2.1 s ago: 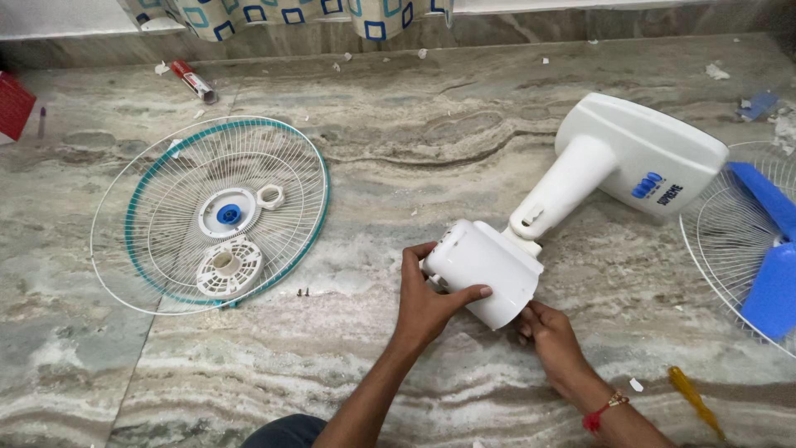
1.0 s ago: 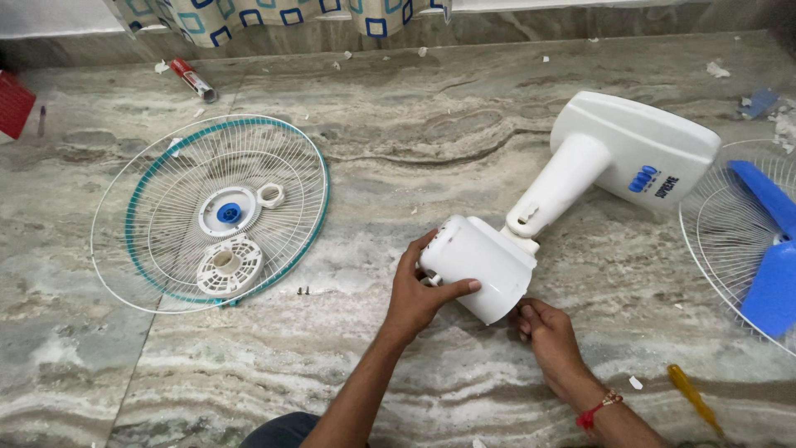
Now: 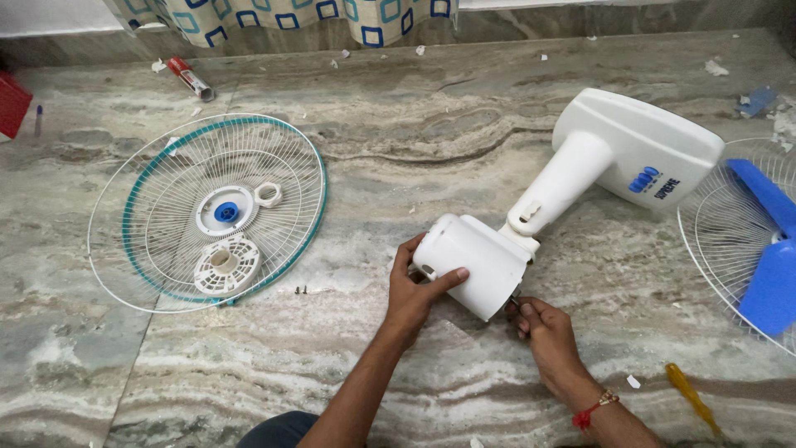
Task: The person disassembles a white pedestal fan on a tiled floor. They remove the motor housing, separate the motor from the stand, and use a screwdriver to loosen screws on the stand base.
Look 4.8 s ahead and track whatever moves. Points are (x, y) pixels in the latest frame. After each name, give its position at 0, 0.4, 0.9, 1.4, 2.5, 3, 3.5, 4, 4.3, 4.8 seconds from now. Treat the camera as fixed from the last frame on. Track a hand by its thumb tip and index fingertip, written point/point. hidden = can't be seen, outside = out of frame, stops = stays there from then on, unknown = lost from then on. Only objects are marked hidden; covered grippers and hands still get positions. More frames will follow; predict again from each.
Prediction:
left hand: (463, 275)/(425, 238) (468, 279)/(425, 237) (464, 290)/(441, 225) (459, 281)/(440, 233) (471, 282)/(442, 230) (455, 267)/(434, 239) (459, 268)/(437, 230) (468, 290)/(439, 234) (462, 293)/(439, 240) (453, 283)/(434, 238)
right hand: (525, 303)/(504, 310) (527, 305)/(508, 308) (533, 303)/(512, 308) (532, 301)/(513, 305) (532, 301)/(513, 309) (530, 305)/(514, 304) (534, 304)/(516, 303) (538, 302)/(520, 305) (536, 300)/(518, 305) (531, 298)/(513, 303)

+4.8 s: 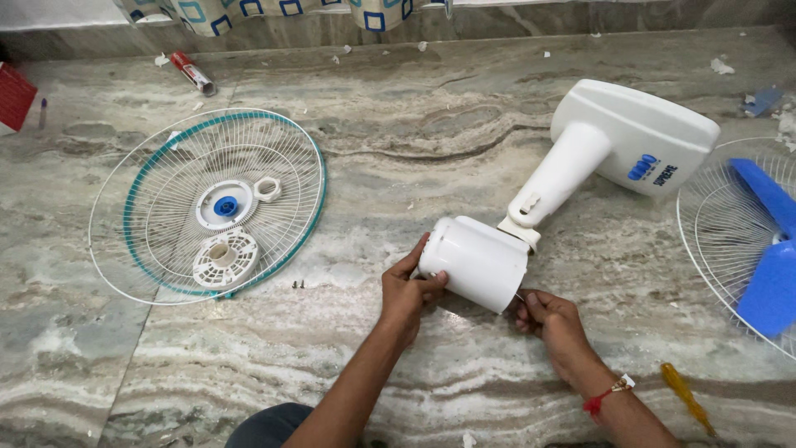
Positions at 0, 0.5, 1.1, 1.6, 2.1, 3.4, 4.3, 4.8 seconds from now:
left hand: (450, 278)/(432, 233) (441, 275)/(426, 235) (447, 282)/(432, 229) (454, 291)/(437, 226) (457, 289)/(445, 232) (455, 299)/(454, 233) (454, 299)/(465, 243) (455, 294)/(464, 241)
right hand: (529, 294)/(511, 299) (523, 296)/(505, 299) (524, 295)/(507, 306) (524, 309)/(512, 314) (534, 323)/(522, 317) (523, 305)/(511, 316) (528, 302)/(510, 307) (529, 304)/(512, 304)

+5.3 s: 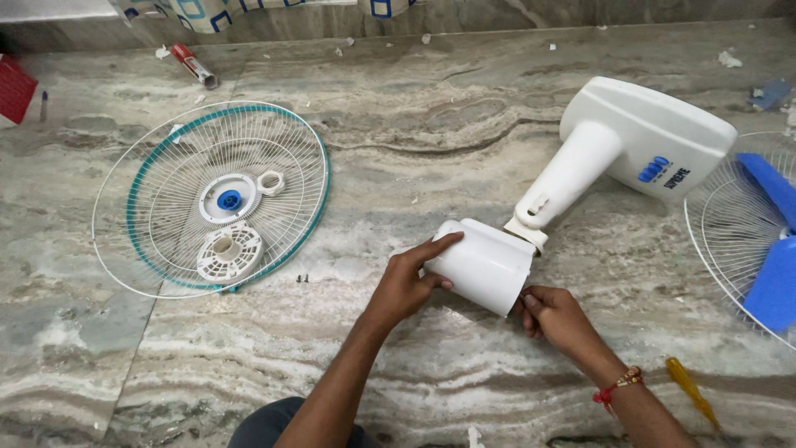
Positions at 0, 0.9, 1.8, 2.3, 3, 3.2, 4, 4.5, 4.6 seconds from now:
white plastic motor housing cover: (481, 265) (481, 260) (479, 264) (478, 263) (469, 261) (464, 260) (452, 258) (445, 263) (445, 264)
white fan stand with motor: (580, 163) (590, 161) (581, 164) (586, 163) (581, 168) (578, 170) (573, 175) (597, 193) (605, 199)
left hand: (452, 287)/(461, 233) (446, 282)/(460, 230) (437, 281)/(454, 228) (439, 279)/(409, 244) (473, 262)/(466, 270) (478, 259)/(459, 252) (468, 258)/(444, 255) (444, 268)/(429, 301) (448, 272)/(436, 294)
right hand: (526, 295)/(514, 310) (531, 298)/(524, 286) (533, 301)/(524, 289) (530, 299)/(523, 294) (518, 296)/(511, 316) (513, 298)/(504, 315) (514, 302)/(504, 316) stops

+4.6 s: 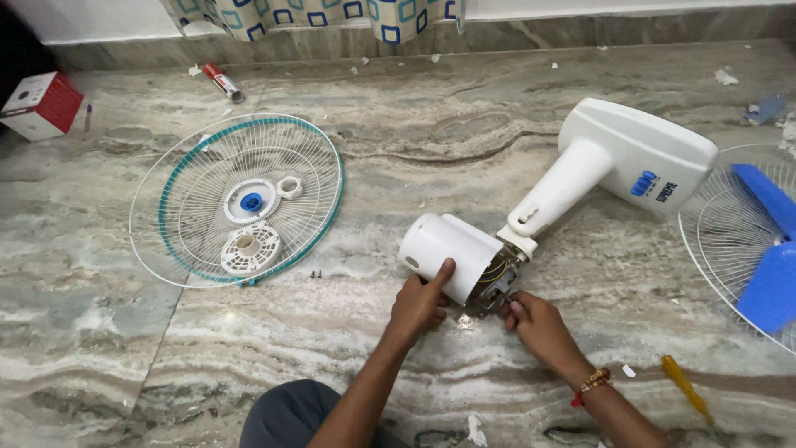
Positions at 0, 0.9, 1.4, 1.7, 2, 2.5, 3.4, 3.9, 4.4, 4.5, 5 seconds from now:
white plastic motor housing cover: (449, 256) (402, 239) (391, 236) (403, 238) (416, 241) (489, 266) (593, 237) (757, 229) outside outside (777, 210)
left hand: (451, 262)/(440, 286) (403, 245)/(404, 261) (385, 248)/(386, 260) (395, 258)/(398, 261) (403, 265)/(414, 263) (481, 303)/(486, 287) (426, 259)/(412, 230) (427, 255)/(410, 228) (409, 245)/(408, 237) stops
right hand: (514, 302)/(507, 313) (520, 308)/(512, 317) (532, 307)/(523, 302) (570, 290)/(569, 273) (562, 297)/(565, 265) (552, 311)/(573, 270) (614, 303)/(677, 232) (742, 293)/outside (790, 256)/outside (780, 254)/outside (723, 250)/outside

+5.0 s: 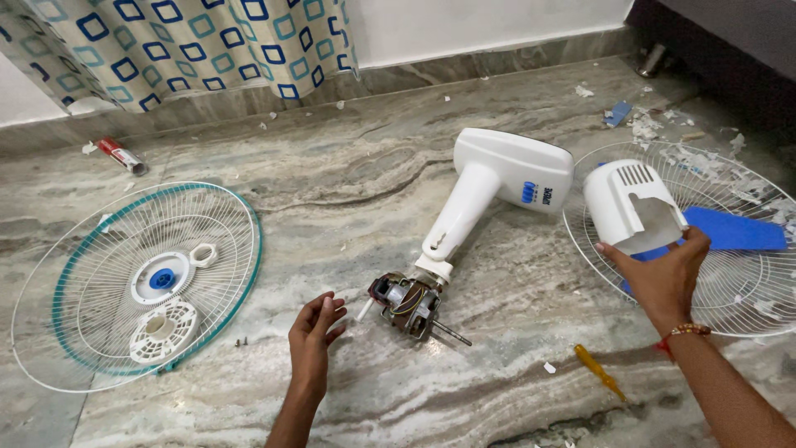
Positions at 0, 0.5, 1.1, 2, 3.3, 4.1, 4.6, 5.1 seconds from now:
white plastic motor housing cover: (632, 207) (616, 220) stops
white fan stand with motor: (469, 199) (469, 199) (469, 199) (469, 199) (469, 199) (465, 199) (462, 229) (456, 238)
left hand: (327, 301)/(332, 294) (326, 302)/(334, 296) (325, 303)/(334, 299) (322, 312)/(328, 302) (355, 312)/(350, 307) (352, 314)/(352, 308) (322, 317)/(312, 306) (317, 319)/(310, 313)
right hand: (601, 248)/(689, 228) (589, 257)/(667, 230) (608, 256)/(675, 231) (591, 267)/(627, 236) (462, 318)/(463, 310) (449, 339)/(445, 335) (403, 370)/(396, 363) (409, 348)/(408, 337)

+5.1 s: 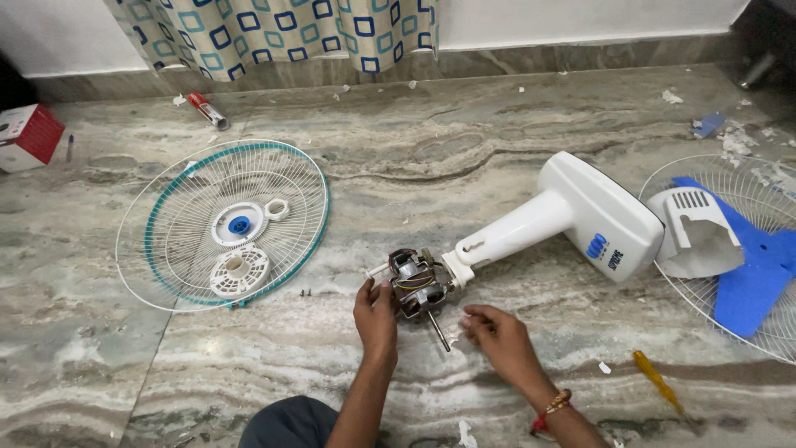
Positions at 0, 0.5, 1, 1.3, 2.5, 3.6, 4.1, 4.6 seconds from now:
white fan stand with motor: (526, 224) (529, 221) (528, 225) (527, 223) (561, 261) (561, 244) stops
left hand: (384, 282)/(374, 277) (439, 299)/(391, 287) (450, 314)/(387, 289) (444, 319)/(392, 285) (442, 317)/(392, 274) (423, 298)/(420, 303) (430, 287)/(444, 295) (426, 290)/(435, 300)
right hand: (469, 321)/(467, 312) (594, 262)/(597, 244) (654, 263)/(684, 231) (616, 269)/(671, 230) (637, 284)/(681, 259) (638, 267)/(677, 245) stops

